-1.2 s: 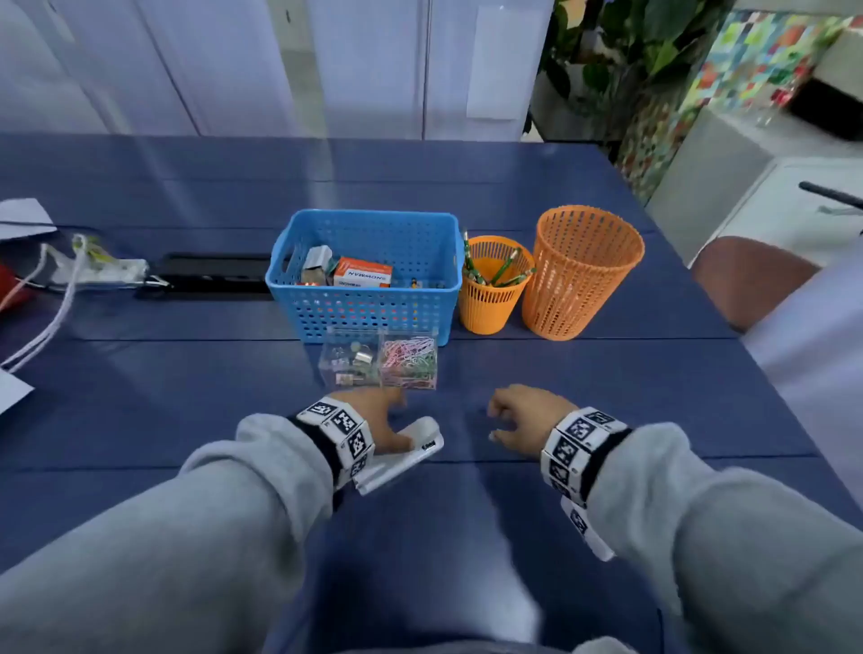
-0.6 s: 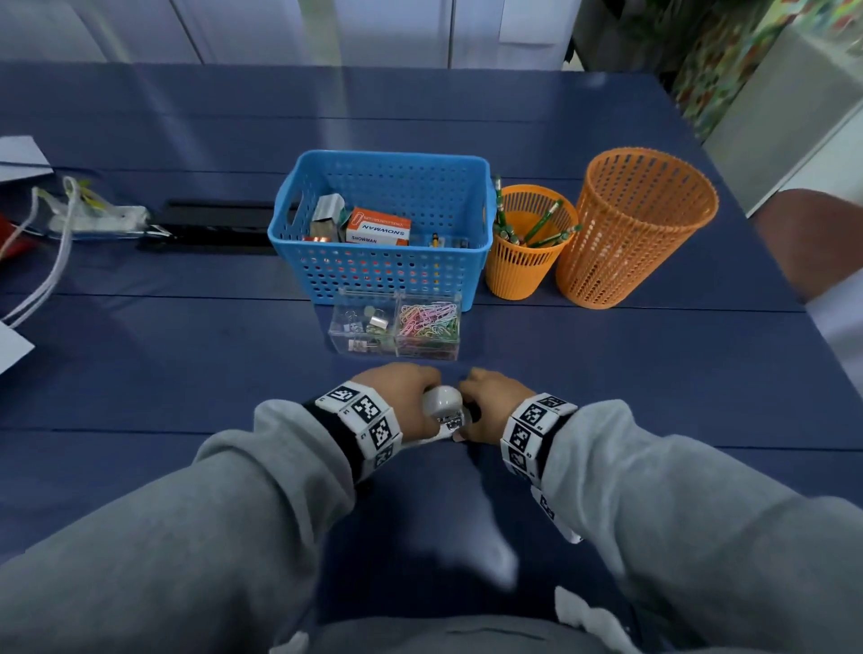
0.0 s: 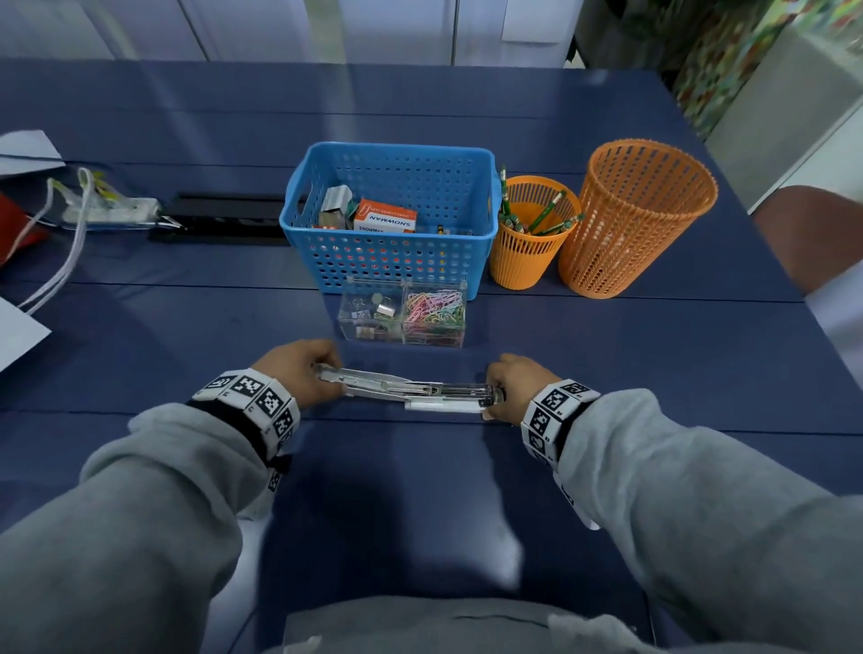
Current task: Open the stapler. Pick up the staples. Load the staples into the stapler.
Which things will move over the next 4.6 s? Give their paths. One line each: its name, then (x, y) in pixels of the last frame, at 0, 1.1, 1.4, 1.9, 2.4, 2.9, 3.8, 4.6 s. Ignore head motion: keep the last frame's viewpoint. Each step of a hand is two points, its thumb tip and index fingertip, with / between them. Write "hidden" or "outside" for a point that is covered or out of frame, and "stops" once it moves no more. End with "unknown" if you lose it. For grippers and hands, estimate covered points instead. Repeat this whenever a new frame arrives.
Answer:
white stapler: (409, 391) (451, 396) (454, 399) (427, 397) (429, 398) (429, 397) (425, 396) (405, 393)
strip of staples: hidden (545, 408) (469, 373) (472, 390) (475, 365) (470, 378) (470, 385) hidden
left hand: (346, 388)/(339, 377) (423, 405)/(436, 383) (430, 403)/(443, 376) (385, 406)/(393, 382) (377, 406)/(387, 389) (377, 407)/(389, 387) (377, 407)/(387, 388) (338, 402)/(333, 378)
right hand: (483, 415)/(492, 389) (554, 417)/(561, 412) (481, 381)/(477, 365) (472, 391)/(468, 383) (481, 373)/(487, 372) (481, 380)/(475, 377) (471, 388)/(468, 378) (472, 404)/(477, 392)

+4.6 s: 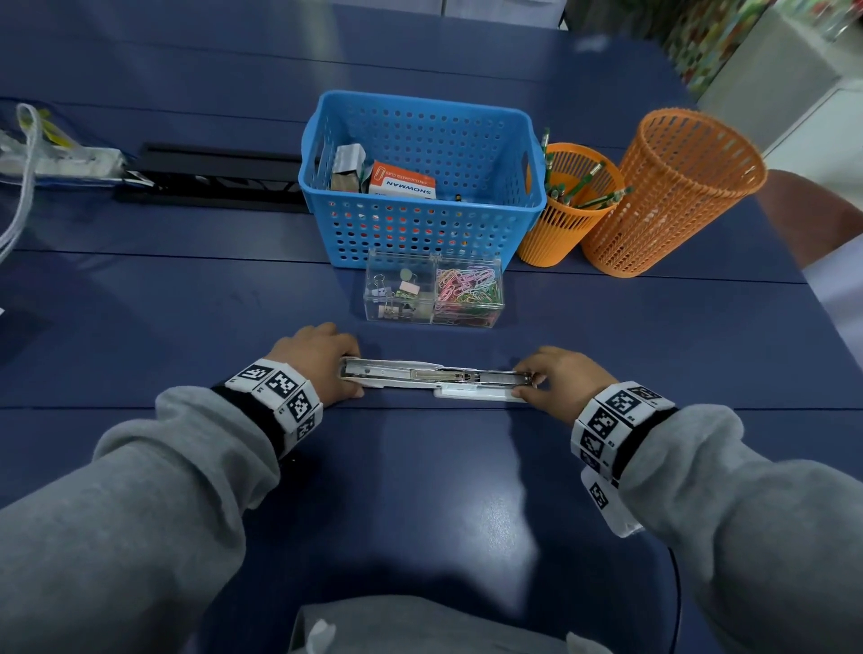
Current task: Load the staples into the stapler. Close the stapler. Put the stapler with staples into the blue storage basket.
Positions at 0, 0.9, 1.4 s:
white stapler: (438, 379) (499, 387) (503, 370)
left hand: (366, 390)/(356, 363) (484, 408)/(494, 368) (493, 383)/(489, 353)
right hand: (512, 389)/(513, 376) (525, 412)/(529, 374) (500, 353)/(503, 362)

